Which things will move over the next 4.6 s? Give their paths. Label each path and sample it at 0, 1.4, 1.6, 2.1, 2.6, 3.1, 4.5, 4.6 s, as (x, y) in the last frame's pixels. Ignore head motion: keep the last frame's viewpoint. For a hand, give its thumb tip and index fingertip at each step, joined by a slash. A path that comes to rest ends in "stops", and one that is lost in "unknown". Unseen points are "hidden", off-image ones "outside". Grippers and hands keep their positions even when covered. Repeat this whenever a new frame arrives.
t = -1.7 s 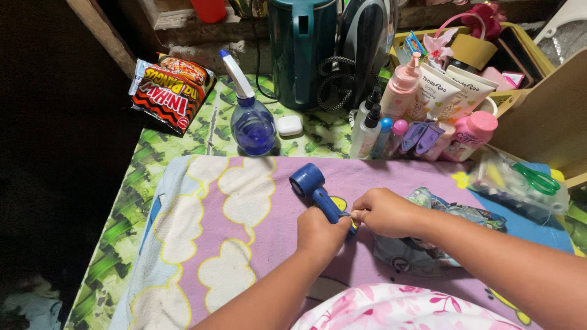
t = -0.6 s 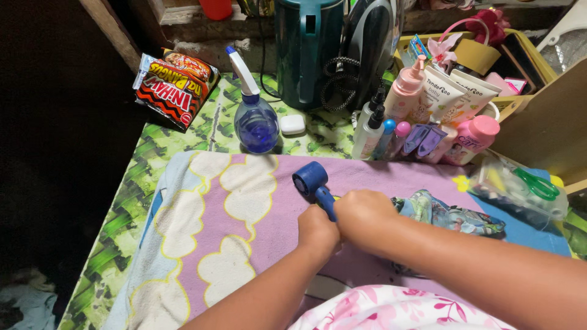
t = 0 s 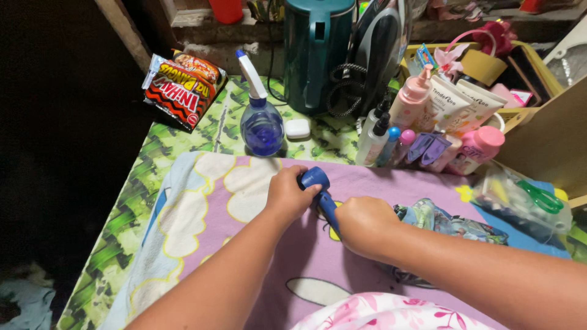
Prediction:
right hand: (344, 231)/(351, 228) (378, 240)/(373, 236) (376, 243)/(372, 240) (368, 246)/(368, 244) (372, 241)/(369, 240) (364, 242)/(362, 236) (364, 239)/(365, 235) (361, 238)/(362, 233)

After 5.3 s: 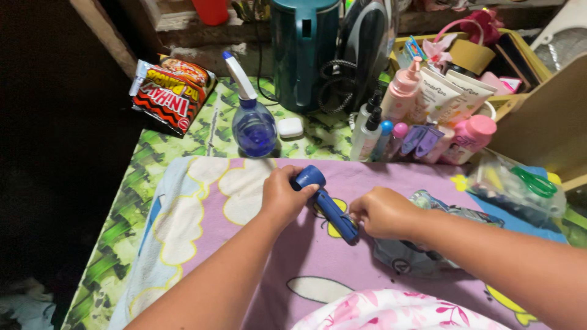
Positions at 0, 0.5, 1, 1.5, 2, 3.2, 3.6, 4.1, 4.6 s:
blue handheld mini fan: (324, 200) (328, 200) (330, 199) (327, 200) (325, 198) (362, 148) (349, 129) (338, 129) (333, 173)
small thin screwdriver: (350, 215) (356, 216) (347, 200) (346, 193) (346, 186) (404, 121) (413, 113) (398, 132) (365, 163)
left hand: (318, 188)/(304, 173) (320, 188)/(302, 173) (320, 189)/(301, 174) (319, 191)/(301, 177) (318, 193)/(297, 173) (352, 172)/(335, 113) (346, 138)/(354, 150) (340, 133)/(335, 134) (338, 148)/(329, 137)
right hand: (365, 221)/(354, 220) (366, 224)/(363, 224) (352, 211)/(353, 213) (348, 203)/(342, 203) (348, 190)/(348, 188) (379, 136)/(381, 134) (377, 159)/(382, 131) (366, 164)/(387, 150) (362, 153)/(363, 174)

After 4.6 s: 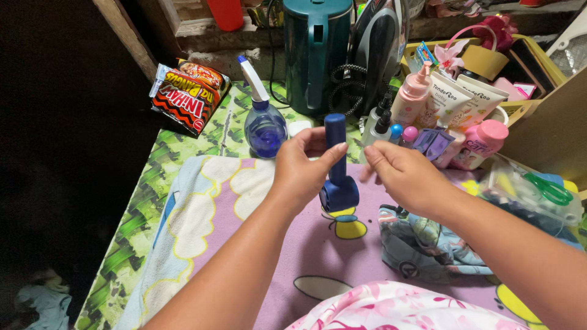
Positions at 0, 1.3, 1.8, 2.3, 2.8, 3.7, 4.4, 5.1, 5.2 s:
blue handheld mini fan: (338, 171) (341, 221) (342, 225) (343, 225) (342, 226) (342, 220) (367, 217) (337, 195) (337, 193)
small thin screwdriver: (369, 162) (346, 191) (345, 193) hidden hidden (349, 178) (373, 178) (364, 199) (366, 201)
left hand: (344, 147)/(335, 137) (334, 195)/(324, 186) (337, 185)/(328, 185) (336, 184)/(328, 186) (335, 184)/(328, 187) (353, 224)/(334, 222) (390, 227)/(361, 236) (327, 200)/(331, 167) (331, 197)/(322, 158)
right hand: (366, 153)/(367, 173) (347, 191)/(351, 205) (347, 193)/(359, 193) (347, 190)/(351, 192) (345, 191)/(347, 192) (350, 180)/(353, 176) (373, 180)/(381, 189) (366, 203)/(371, 208) (369, 205)/(374, 212)

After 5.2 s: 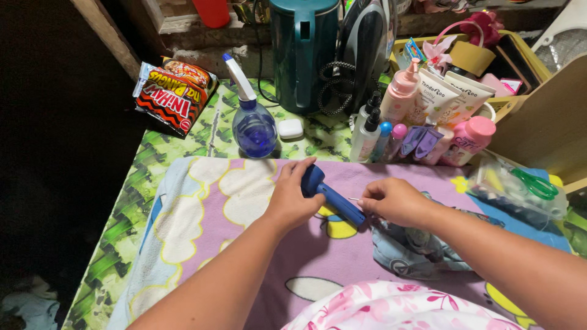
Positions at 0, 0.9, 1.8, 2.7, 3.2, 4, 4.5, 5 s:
small thin screwdriver: (358, 200) (357, 208) hidden hidden (333, 189) (341, 197) (344, 197) (347, 197)
right hand: (361, 204)/(365, 210) (355, 211)/(357, 213) (334, 193)/(339, 197) (334, 196)/(340, 196) (335, 191)/(343, 194) (342, 199)/(346, 196) (350, 206)/(352, 206) (352, 205)/(356, 202)

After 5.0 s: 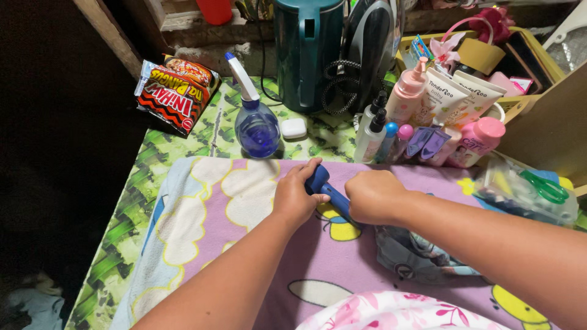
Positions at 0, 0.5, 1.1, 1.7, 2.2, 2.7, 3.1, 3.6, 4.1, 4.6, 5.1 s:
blue handheld mini fan: (331, 192) (331, 195) (328, 192) (329, 194) (330, 194) (330, 194) (326, 200) (329, 199) (327, 187) (354, 182) (348, 202)
small thin screwdriver: (352, 199) (355, 199) (331, 183) (331, 183) (332, 182) (332, 182) (332, 180) (332, 177) (375, 177) (394, 193) (393, 202)
left hand: (329, 202)/(319, 158) (327, 201)/(317, 157) (327, 201)/(307, 166) (327, 203)/(308, 176) (327, 204)/(307, 173) (328, 204)/(307, 174) (325, 206)/(307, 174) (325, 208)/(304, 173) (319, 178)/(300, 162) (345, 185)/(333, 148) (368, 190)/(360, 164)
right hand: (358, 207)/(362, 204) (358, 198)/(366, 204) (332, 186)/(338, 183) (333, 187)/(335, 184) (334, 184)/(336, 183) (336, 185)/(335, 182) (323, 203)/(325, 186) (335, 181)/(326, 179) (373, 179)/(378, 196) (366, 167)/(365, 184) (376, 182)/(376, 199)

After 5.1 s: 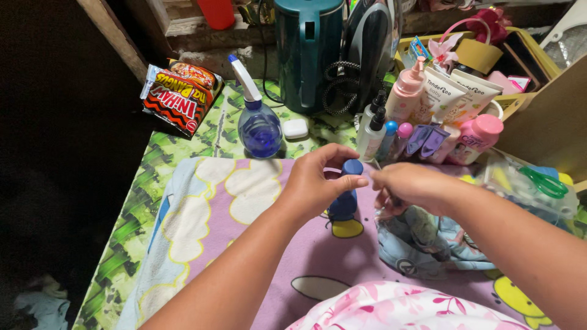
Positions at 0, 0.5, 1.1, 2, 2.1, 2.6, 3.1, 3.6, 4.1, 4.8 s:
left hand: (365, 183)/(357, 158) (353, 171)/(344, 152) (346, 154)/(346, 152) (349, 150)/(348, 149) (351, 151)/(349, 147) (357, 150)/(354, 150) (362, 169)/(359, 148) (363, 172)/(357, 159) (354, 143)/(340, 142) (369, 157)/(357, 145)
right hand: (373, 176)/(374, 193) (354, 170)/(350, 150) (349, 176)/(352, 160) (349, 169)/(353, 156) (351, 170)/(354, 156) (363, 170)/(359, 156) (356, 171)/(361, 153) (355, 177)/(359, 165) (354, 175)/(342, 176) (389, 135)/(363, 156)

